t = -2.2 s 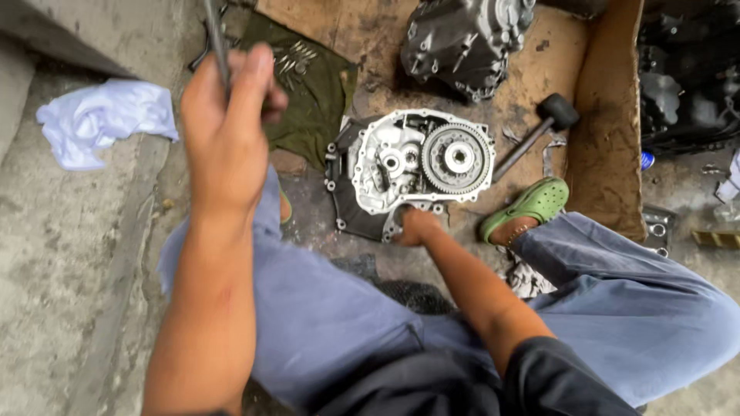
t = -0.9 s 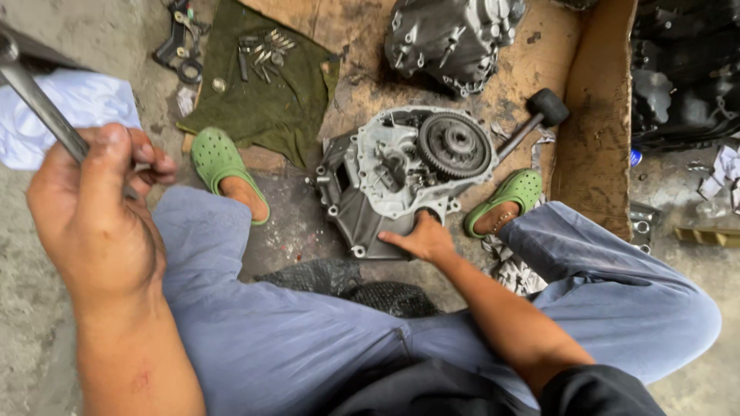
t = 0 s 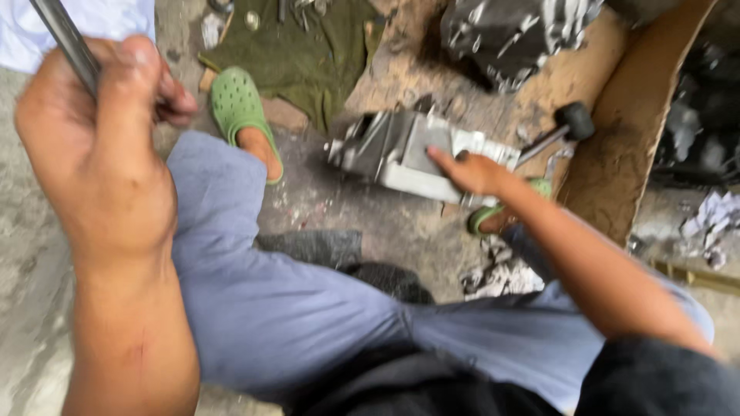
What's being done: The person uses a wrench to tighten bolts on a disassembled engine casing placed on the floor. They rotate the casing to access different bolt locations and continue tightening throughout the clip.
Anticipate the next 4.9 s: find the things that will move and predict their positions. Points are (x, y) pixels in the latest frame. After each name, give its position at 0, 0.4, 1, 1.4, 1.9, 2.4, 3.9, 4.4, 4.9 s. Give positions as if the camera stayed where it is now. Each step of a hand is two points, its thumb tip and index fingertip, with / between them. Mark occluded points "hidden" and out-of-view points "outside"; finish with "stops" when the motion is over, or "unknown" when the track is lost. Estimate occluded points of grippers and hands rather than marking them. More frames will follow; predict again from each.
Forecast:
open engine casing with large gear: (416, 156) (416, 194) (417, 219) (419, 152) (424, 159) (421, 116) (421, 93) (426, 90) (427, 93)
silver combination wrench: (72, 49) (105, 62) (197, 61) (251, 79) (278, 89) (283, 66) (308, 110) stops
left hand: (143, 66)/(160, 96) (180, 93)/(191, 119) (257, 86)/(238, 113) (278, 104)/(249, 119) (302, 114)/(267, 132) (310, 91)/(270, 111) (328, 161)/(304, 148) (391, 162)/(374, 151) (385, 168)/(377, 167)
right hand: (431, 152)/(451, 184) (424, 217)/(454, 227) (413, 257)/(442, 249) (425, 134)/(439, 176) (412, 199)/(443, 151) (456, 100)/(480, 89) (465, 35)/(483, 45) (454, 41)/(475, 52) (453, 35)/(473, 47)

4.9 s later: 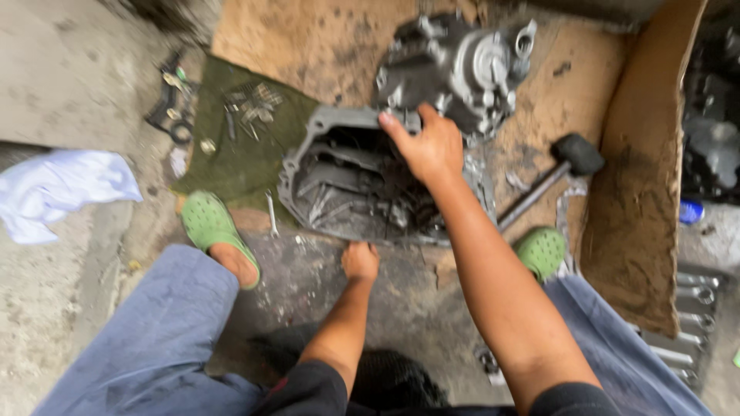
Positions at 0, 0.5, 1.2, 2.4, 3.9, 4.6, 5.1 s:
open engine casing with large gear: (376, 176) (375, 172) (380, 244) (384, 244) (368, 292) stops
left hand: (376, 238)/(368, 237) (374, 233)/(359, 235) (258, 199)/(269, 212) (299, 198)/(306, 210) (271, 276)/(282, 278) (280, 262)/(281, 273) (278, 260)/(280, 268)
right hand: (382, 120)/(418, 117) (380, 107)/(418, 101) (364, 268)/(386, 243) (358, 334)/(393, 299) (377, 178)/(376, 163) (363, 196)/(362, 185) (363, 200)/(359, 191)

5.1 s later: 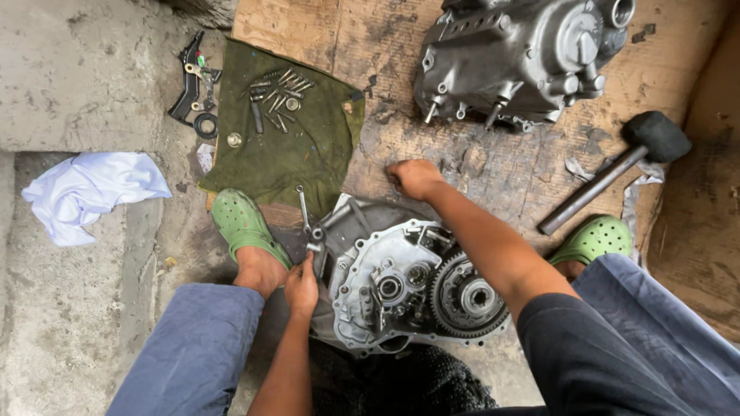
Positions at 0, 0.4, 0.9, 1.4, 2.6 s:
open engine casing with large gear: (402, 280) (404, 281) (407, 253) (417, 220) (415, 230)
left hand: (310, 252)/(312, 258) (309, 253)/(312, 260) (317, 207)/(311, 221) (355, 145)/(343, 167) (347, 172)/(318, 183)
right hand: (397, 188)/(392, 178) (400, 181)/(392, 175) (454, 155)/(461, 147) (480, 163)/(488, 161) (463, 181)/(471, 179)

